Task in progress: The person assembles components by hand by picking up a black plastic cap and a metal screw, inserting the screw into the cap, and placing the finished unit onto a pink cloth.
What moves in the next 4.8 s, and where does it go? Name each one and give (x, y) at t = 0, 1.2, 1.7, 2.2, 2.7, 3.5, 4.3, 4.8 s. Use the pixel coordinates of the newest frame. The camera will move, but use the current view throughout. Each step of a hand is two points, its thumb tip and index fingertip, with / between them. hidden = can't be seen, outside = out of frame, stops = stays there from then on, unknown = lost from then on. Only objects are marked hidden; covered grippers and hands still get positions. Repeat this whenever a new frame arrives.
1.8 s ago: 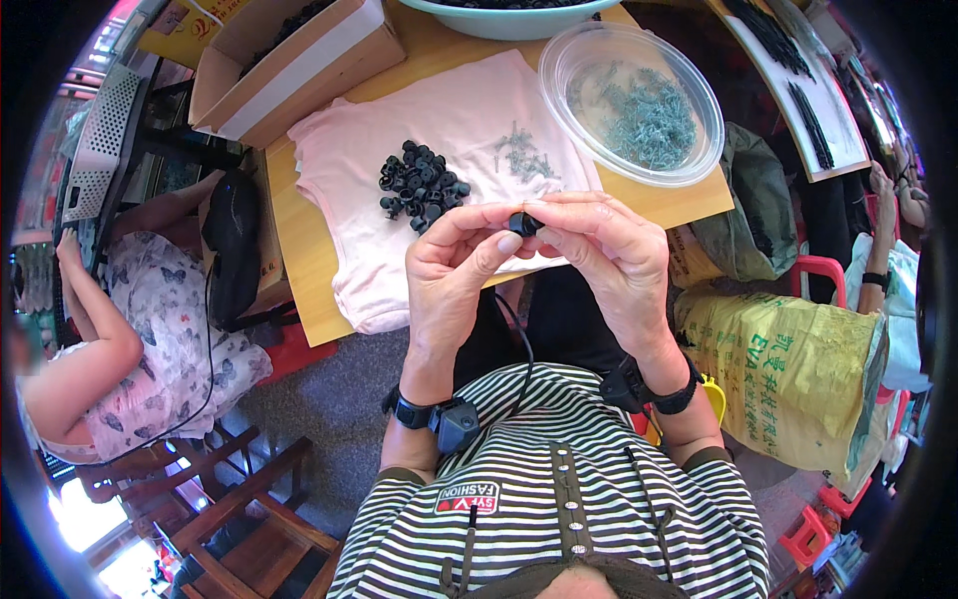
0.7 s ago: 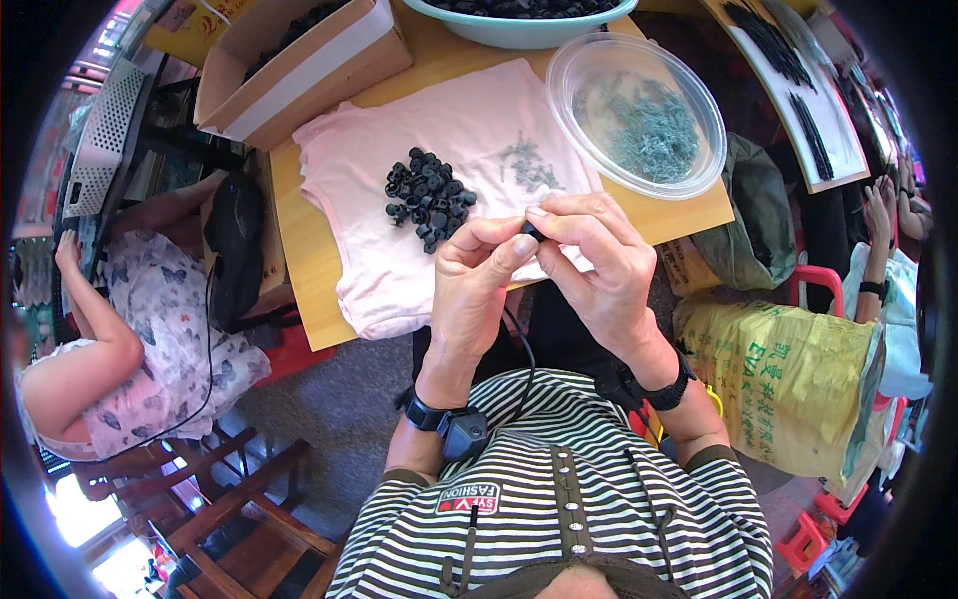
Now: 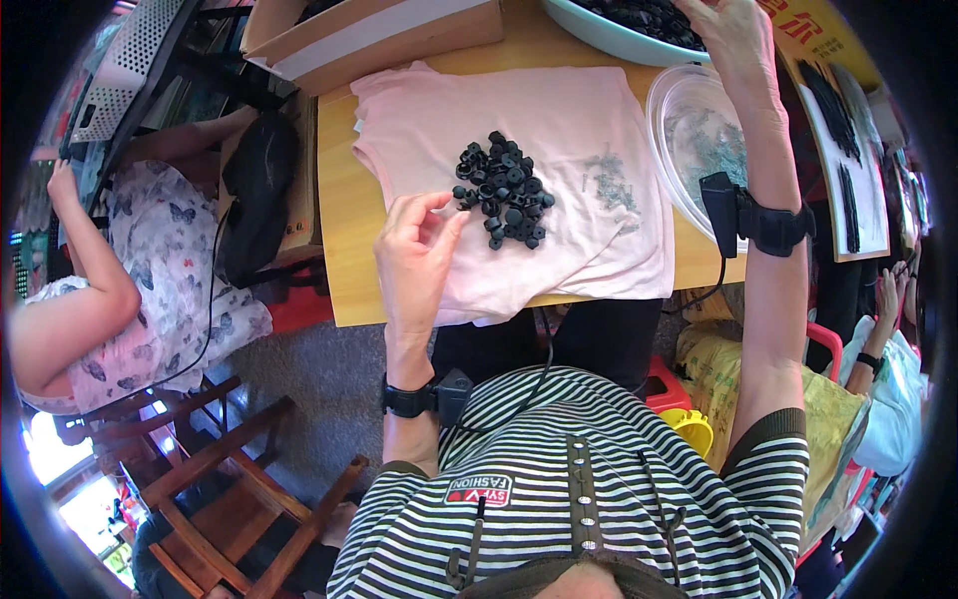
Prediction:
small black plastic insert: hidden (605, 238) (608, 240) (611, 241) (593, 254) (577, 245) (593, 260) (616, 258)
black plastic cap: hidden hidden hidden hidden hidden hidden (564, 256) (582, 266)
thin metal screw: hidden hidden hidden (604, 244) (587, 246) (561, 248) (581, 258) (598, 274)
left hand: (457, 218)/(447, 197) (567, 192)/(573, 168) (560, 197)/(555, 183) (594, 258)/(588, 241) (584, 275)/(583, 265) (466, 216)/(461, 192) (568, 276)/(564, 231) (576, 281)/(576, 247)
right hand: outside (611, 248)/(615, 230) (600, 271)/(601, 254) (641, 248)/(610, 227) (618, 260)/(591, 242) (589, 258)/(574, 235) (604, 274)/(591, 244) (634, 272)/(616, 245)

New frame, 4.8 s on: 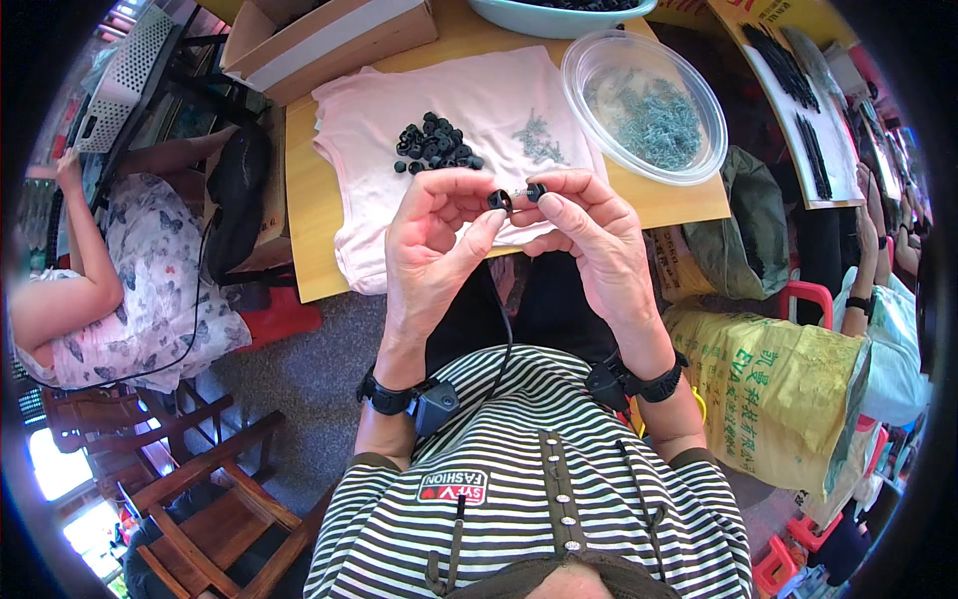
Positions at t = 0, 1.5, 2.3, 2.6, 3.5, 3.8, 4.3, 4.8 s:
small black plastic insert: (534, 192) (521, 185) (521, 176) (520, 177) hidden hidden hidden hidden
black plastic cap: (500, 201) (506, 189) (514, 184) (519, 185) hidden hidden hidden hidden
small black plastic insert: hidden hidden hidden hidden (404, 174) (421, 170) (477, 188) (529, 207)
left hand: (496, 216)/(491, 183) (493, 204)/(493, 171) (508, 203)/(498, 177) (516, 203)/(507, 182) (408, 181)/(401, 167) (424, 180)/(420, 161) (530, 195)/(528, 144) (507, 143)/(516, 128)
right hand: (553, 200)/(535, 181) (539, 199)/(529, 169) (529, 205)/(532, 166) (527, 198)/(532, 170) outside (473, 154)/(476, 141) (543, 183)/(543, 180) (535, 217)/(536, 202)

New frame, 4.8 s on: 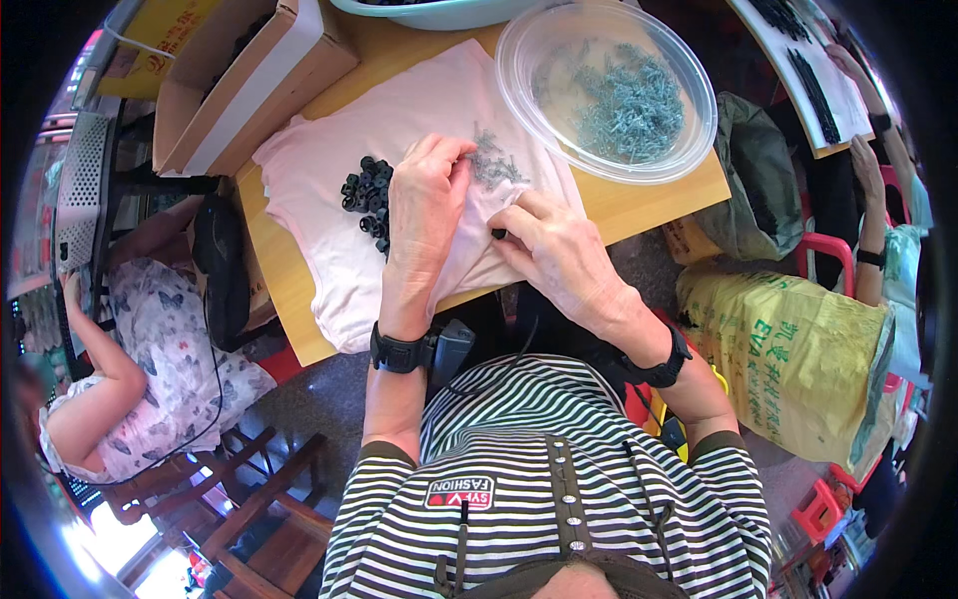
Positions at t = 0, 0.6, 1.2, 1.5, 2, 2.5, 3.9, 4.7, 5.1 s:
small black plastic insert: (498, 232) (503, 233) (495, 205) (489, 214) (485, 224) (480, 225) (454, 232) (512, 244) (519, 232)
thin metal screw: hidden hidden (468, 203) (473, 215) (472, 227) hidden (434, 240) (493, 250) (500, 238)
black plastic cap: hidden hidden hidden hidden hidden hidden (399, 214) (472, 251) (476, 245)
left hand: (462, 162)/(469, 143) (447, 170)/(453, 149) (459, 214)/(452, 195) (465, 230)/(460, 216) (463, 243)/(456, 232) (461, 244)/(460, 228) (394, 230)/(388, 199) (479, 273)/(449, 232) (479, 269)/(452, 216)
right hand: (508, 241)/(504, 225) (515, 241)/(506, 224) (511, 214)/(494, 198) (510, 219)/(485, 208) (504, 224)/(486, 220) (493, 229)/(478, 221) (461, 252)/(452, 222) (525, 259)/(508, 228) (536, 242)/(515, 214)

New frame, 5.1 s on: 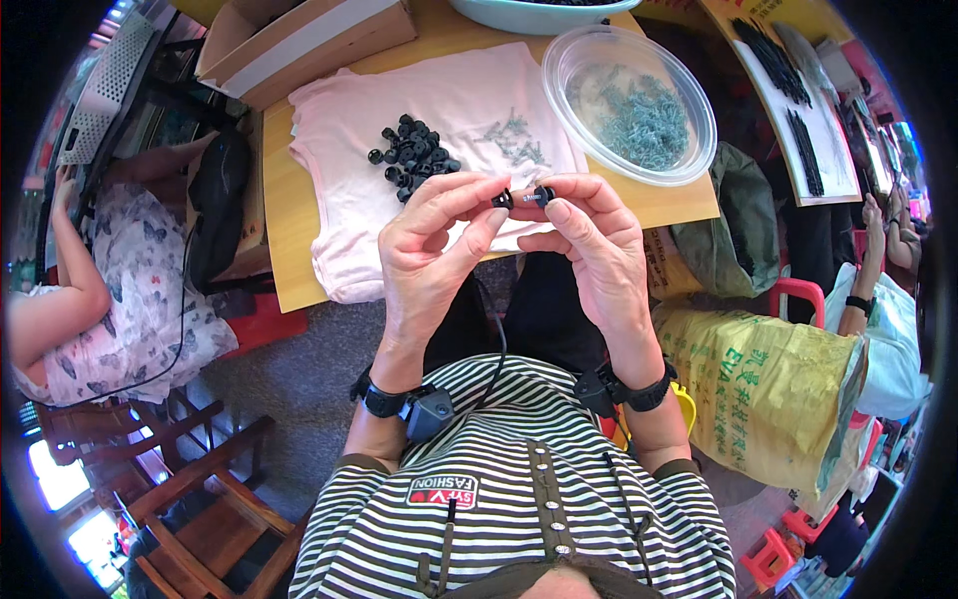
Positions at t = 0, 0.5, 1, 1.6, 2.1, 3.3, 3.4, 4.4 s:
small black plastic insert: (543, 195) (545, 180) (504, 183) (501, 187) (502, 189) (502, 191) (502, 190) (525, 23)
black plastic cap: (503, 199) (496, 191) (468, 183) (478, 189) (490, 189) (500, 197) (500, 195) (522, 24)
left hand: (500, 223)/(489, 168) (488, 209)/(479, 177) (445, 195)/(454, 167) (462, 204)/(462, 171) (475, 209)/(472, 175) (492, 217)/(480, 197) (491, 216)/(481, 197) (346, 167)/(360, 147)
right hand: (559, 204)/(542, 181) (571, 189)/(541, 167) (520, 200)/(517, 169) (511, 207)/(517, 182) (519, 206)/(518, 178) (510, 210)/(511, 180) (511, 209)/(512, 180) (521, 44)/(530, 15)

